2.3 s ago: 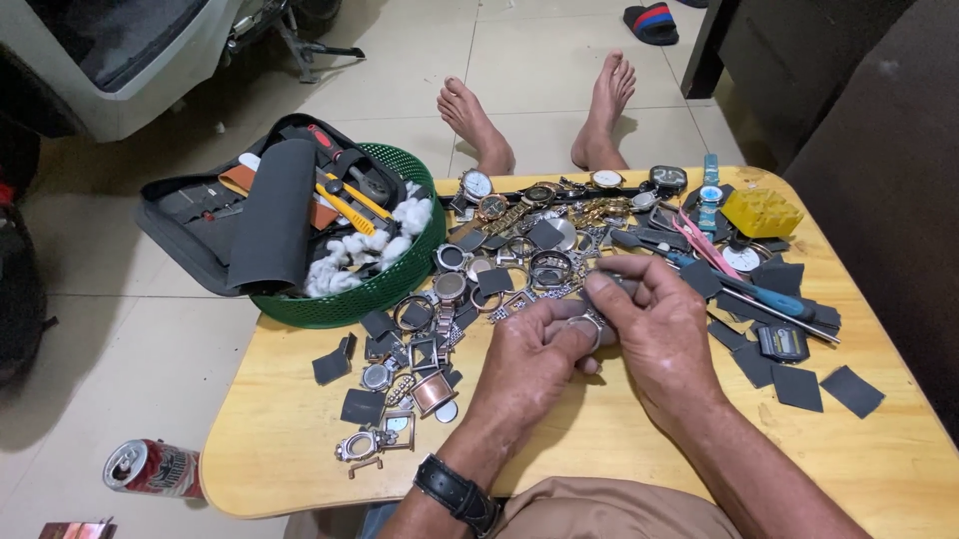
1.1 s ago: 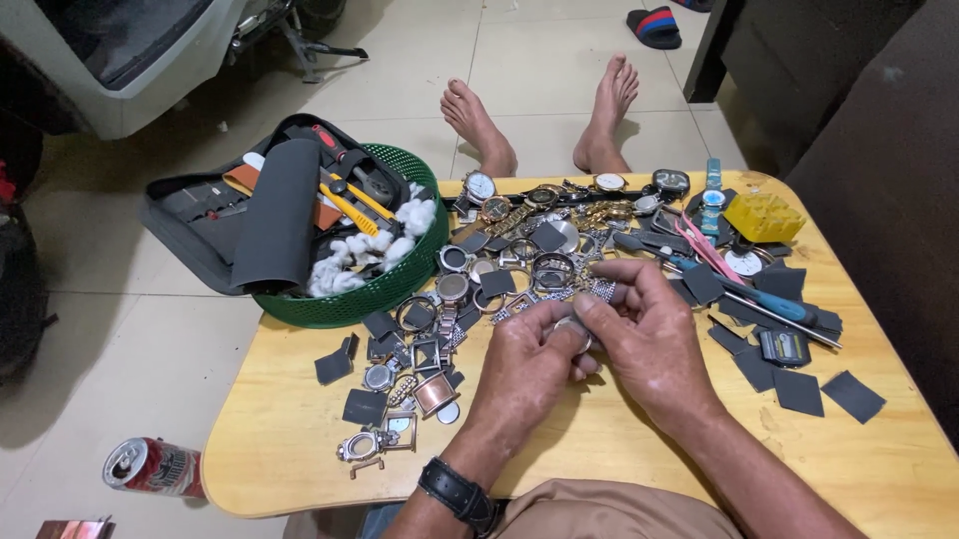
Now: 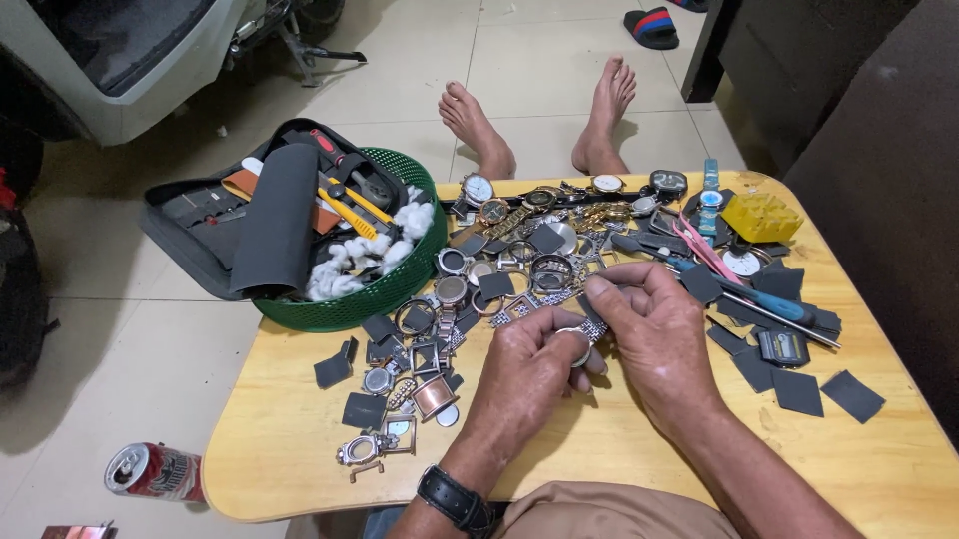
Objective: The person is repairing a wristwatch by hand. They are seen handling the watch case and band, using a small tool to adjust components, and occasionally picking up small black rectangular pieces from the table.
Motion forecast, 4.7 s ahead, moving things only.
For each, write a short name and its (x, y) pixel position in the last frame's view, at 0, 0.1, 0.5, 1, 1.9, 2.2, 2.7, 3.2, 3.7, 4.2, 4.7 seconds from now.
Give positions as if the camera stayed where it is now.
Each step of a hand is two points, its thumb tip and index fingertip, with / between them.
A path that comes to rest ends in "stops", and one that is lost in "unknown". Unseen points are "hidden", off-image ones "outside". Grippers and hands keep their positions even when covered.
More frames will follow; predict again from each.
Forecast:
silver wristwatch with metal band: (575, 343) (570, 340) (575, 339) (571, 335) (561, 339) (559, 338) (572, 321) (567, 317) (580, 333) (573, 326) (565, 323)
small black sandpaper square: (590, 310) (591, 314) (594, 330) (590, 328) hidden hidden hidden (587, 314) (587, 300) (586, 304) (585, 308)
left hand: (580, 343)/(596, 339) (575, 333)/(591, 324) (579, 343)/(597, 333) (571, 331)/(591, 324) (587, 338)/(594, 342) (583, 334)/(593, 340) (568, 320)/(583, 330) (561, 320)/(578, 324) (576, 332)/(594, 326) (581, 332)/(592, 333) (574, 322)/(587, 330)
right hand: (593, 293)/(598, 281) (577, 314)/(586, 279) (589, 304)/(600, 279) (585, 303)/(598, 274) (587, 301)/(593, 276) (589, 294)/(593, 271) (592, 301)/(595, 286) (591, 290)/(598, 297) (591, 284)/(601, 268) (576, 287)/(599, 278) (584, 295)/(578, 282)

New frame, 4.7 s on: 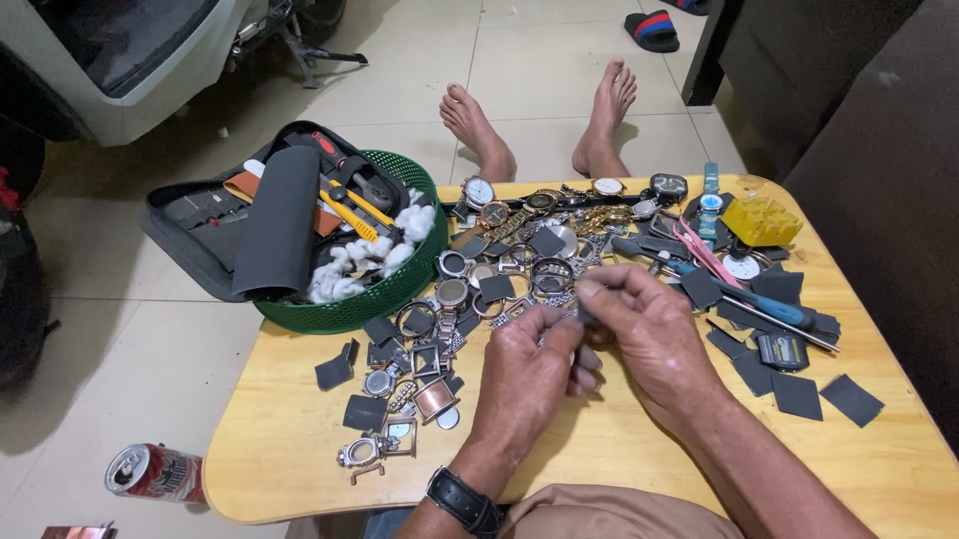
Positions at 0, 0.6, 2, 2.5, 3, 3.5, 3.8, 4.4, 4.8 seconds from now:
silver wristwatch with metal band: (566, 326) (563, 333) (559, 352) (561, 349) (562, 352) (561, 343) (561, 348) (561, 349) (566, 339)
small black sandpaper square: (586, 311) hidden hidden (594, 297) hidden hidden hidden (574, 297) (610, 309)
left hand: (575, 326)/(588, 333) (575, 335)/(596, 334) (561, 325)/(585, 327) (555, 332)/(585, 320) (561, 326)/(577, 318) (563, 335)/(577, 312) (574, 340)/(585, 316) (575, 336)/(590, 313) (567, 334)/(570, 300)
right hand: (585, 299)/(579, 285) (568, 307)/(576, 281) (561, 310)/(553, 297) (569, 300)/(568, 282) (563, 303)/(574, 272) (564, 303)/(566, 282) (558, 299)/(564, 287) (564, 307)/(570, 282) (609, 292)/(615, 274)

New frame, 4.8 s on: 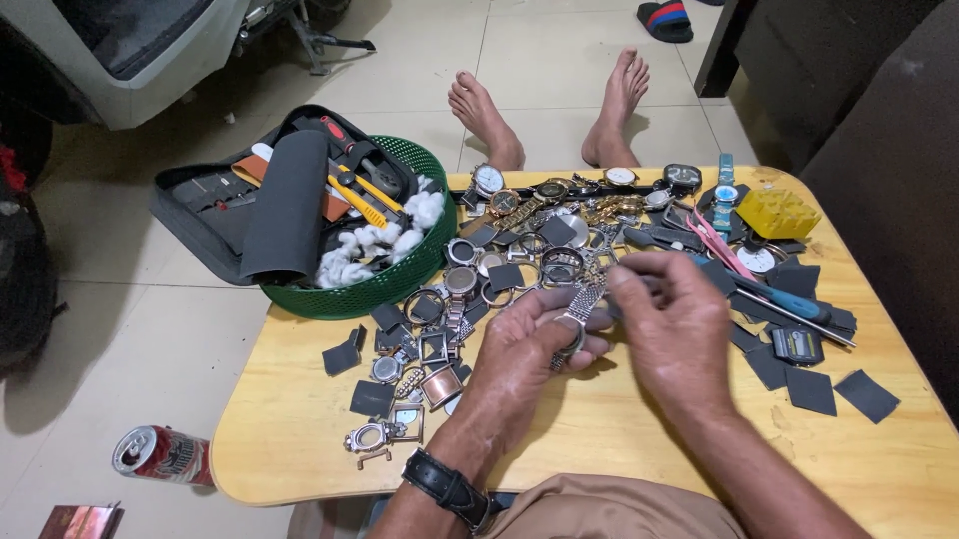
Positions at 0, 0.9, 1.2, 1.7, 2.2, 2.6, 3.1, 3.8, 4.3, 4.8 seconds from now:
small black sandpaper square: (617, 299) (635, 291) (635, 291) (635, 291) (635, 291) (635, 291) (631, 287) hidden hidden hidden
small black sandpaper square: hidden hidden hidden (724, 297) (727, 291) (616, 316) (601, 305) (619, 296) (591, 309) (596, 290)
left hand: (573, 324)/(576, 290) (571, 315)/(582, 297) (571, 317)/(582, 296) (572, 317)/(584, 297) (583, 320)/(595, 300) (608, 328)/(613, 343) (586, 316)/(596, 332) (578, 319)/(585, 287) (565, 324)/(552, 269) (586, 337)/(593, 345)
right hand: (617, 282)/(623, 264) (707, 302)/(735, 278) (710, 301)/(715, 306) (681, 300)/(697, 300) (747, 282)/(758, 250) (650, 306)/(658, 279) (630, 313)/(634, 290) (620, 293)/(615, 305) (578, 308)/(590, 271) (587, 299)/(603, 273)

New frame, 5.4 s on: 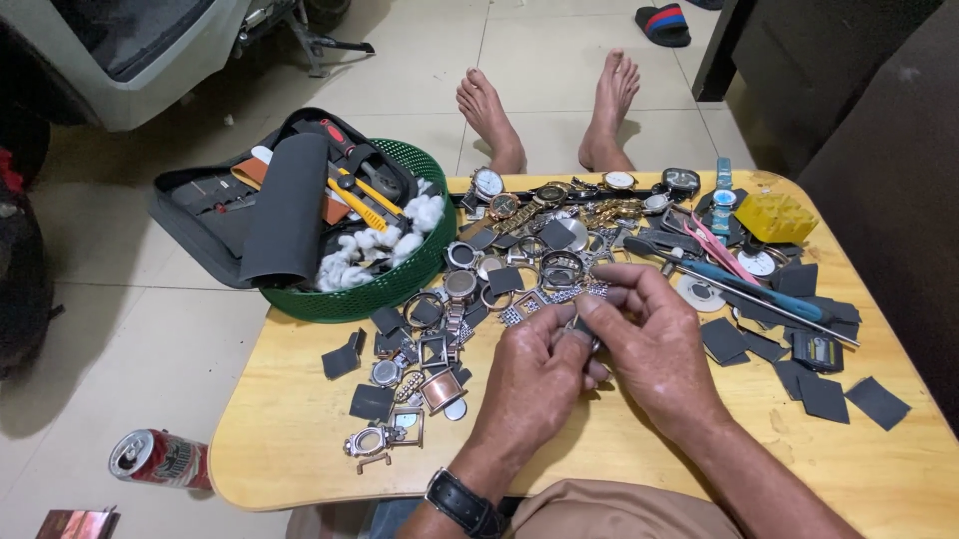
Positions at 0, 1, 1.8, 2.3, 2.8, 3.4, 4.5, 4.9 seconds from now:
small black sandpaper square: (590, 316) (592, 302) (605, 284) (605, 294) (581, 307) (585, 308) (570, 320) (584, 312)
left hand: (586, 339)/(598, 314) (594, 346)/(604, 337) (588, 347)/(611, 332) (592, 328)/(597, 332) (569, 318)/(590, 329) (582, 339)/(602, 329) (583, 343)/(601, 319) (579, 355)/(608, 336)
right hand: (587, 310)/(593, 275) (593, 290)/(597, 276) (591, 297)/(604, 264) (610, 276)/(617, 264) (583, 292)/(592, 274) (591, 294)/(597, 284) (577, 307)/(592, 279) (588, 298)/(601, 277)

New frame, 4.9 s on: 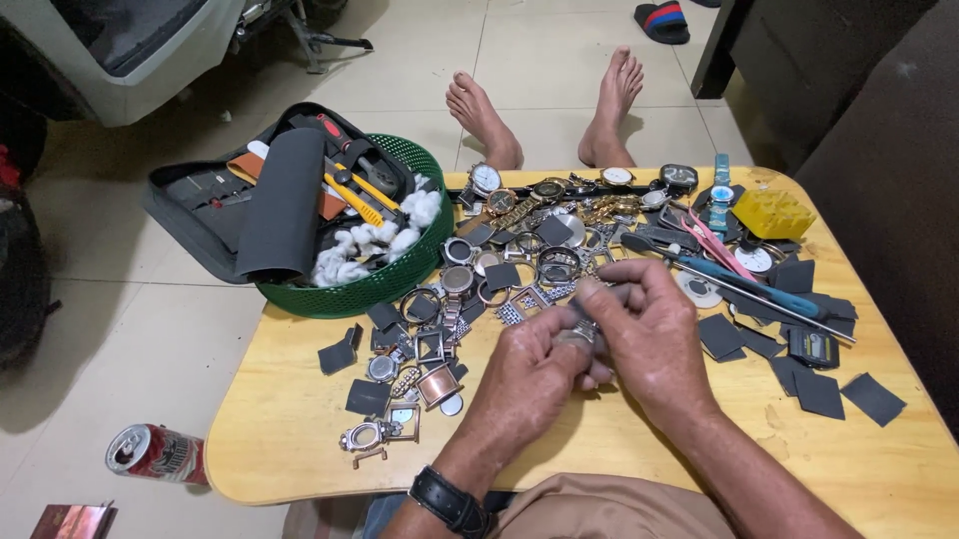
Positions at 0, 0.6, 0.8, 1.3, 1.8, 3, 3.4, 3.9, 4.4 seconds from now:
silver wristwatch with metal band: (574, 341) (570, 343) (568, 345) (575, 344) (590, 332) (472, 294) (435, 293) (433, 302) (431, 311)
small black sandpaper square: (581, 308) (579, 315) (572, 325) (583, 313) (589, 301) (599, 300) (591, 301) (591, 303) (605, 294)
round metal watch case ring: (493, 292) (493, 292) (493, 292) (493, 292) (493, 292) (493, 292) (493, 292) (492, 283) (524, 292)
left hand: (577, 352)/(606, 332) (581, 347)/(598, 328) (575, 346)/(597, 327) (577, 348)/(599, 342) (594, 340)/(612, 351) (486, 299)/(505, 293) (441, 300)/(436, 282) (482, 292)/(482, 290) (575, 311)/(573, 313)
right hand: (585, 295)/(598, 274) (580, 299)/(581, 292) (570, 320)/(568, 290) (591, 298)/(591, 283) (599, 297)/(598, 272) (603, 283)/(604, 268) (594, 288)/(596, 273) (592, 289)/(601, 265) (614, 284)/(609, 268)

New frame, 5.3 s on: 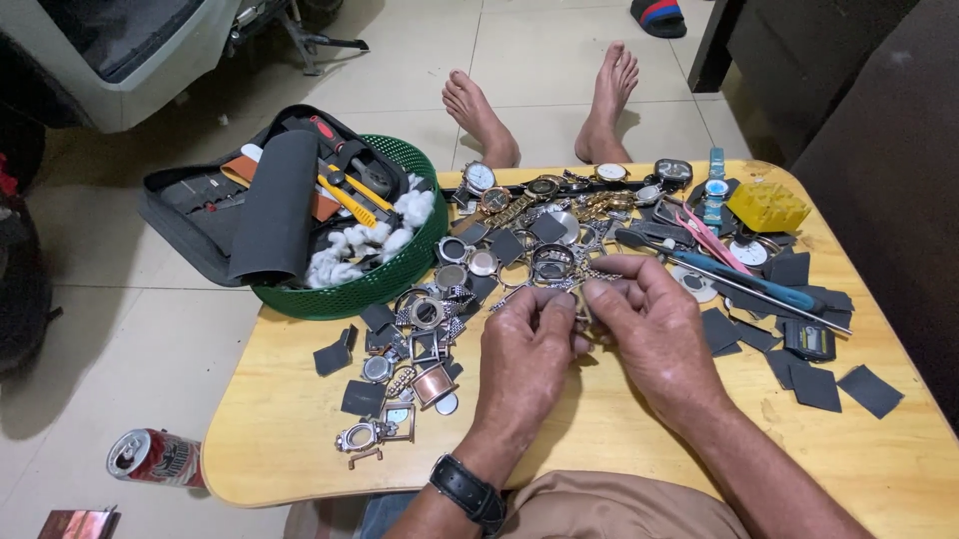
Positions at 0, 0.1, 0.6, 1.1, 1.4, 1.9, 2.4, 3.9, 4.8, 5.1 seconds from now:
small black sandpaper square: (592, 304) (590, 305) (591, 298) (588, 290) (586, 288) (583, 303) (594, 284) (588, 287) (582, 320) (584, 322)
left hand: (561, 304)/(577, 306) (563, 304)/(579, 306) (565, 306)/(577, 293) (574, 314)/(581, 304) (574, 309)/(578, 307) (565, 307)/(552, 277) (580, 310)/(589, 317) (573, 314)/(580, 322) (555, 307)/(569, 308) (557, 303)/(568, 313)
right hand: (596, 287)/(601, 263) (592, 290)/(601, 263) (596, 283)/(603, 257) (591, 282)/(599, 261) (591, 281)/(599, 265) (586, 290)/(600, 276) (596, 277)/(592, 262) (590, 283)/(591, 265) (578, 301)/(584, 274) (583, 301)/(588, 269)

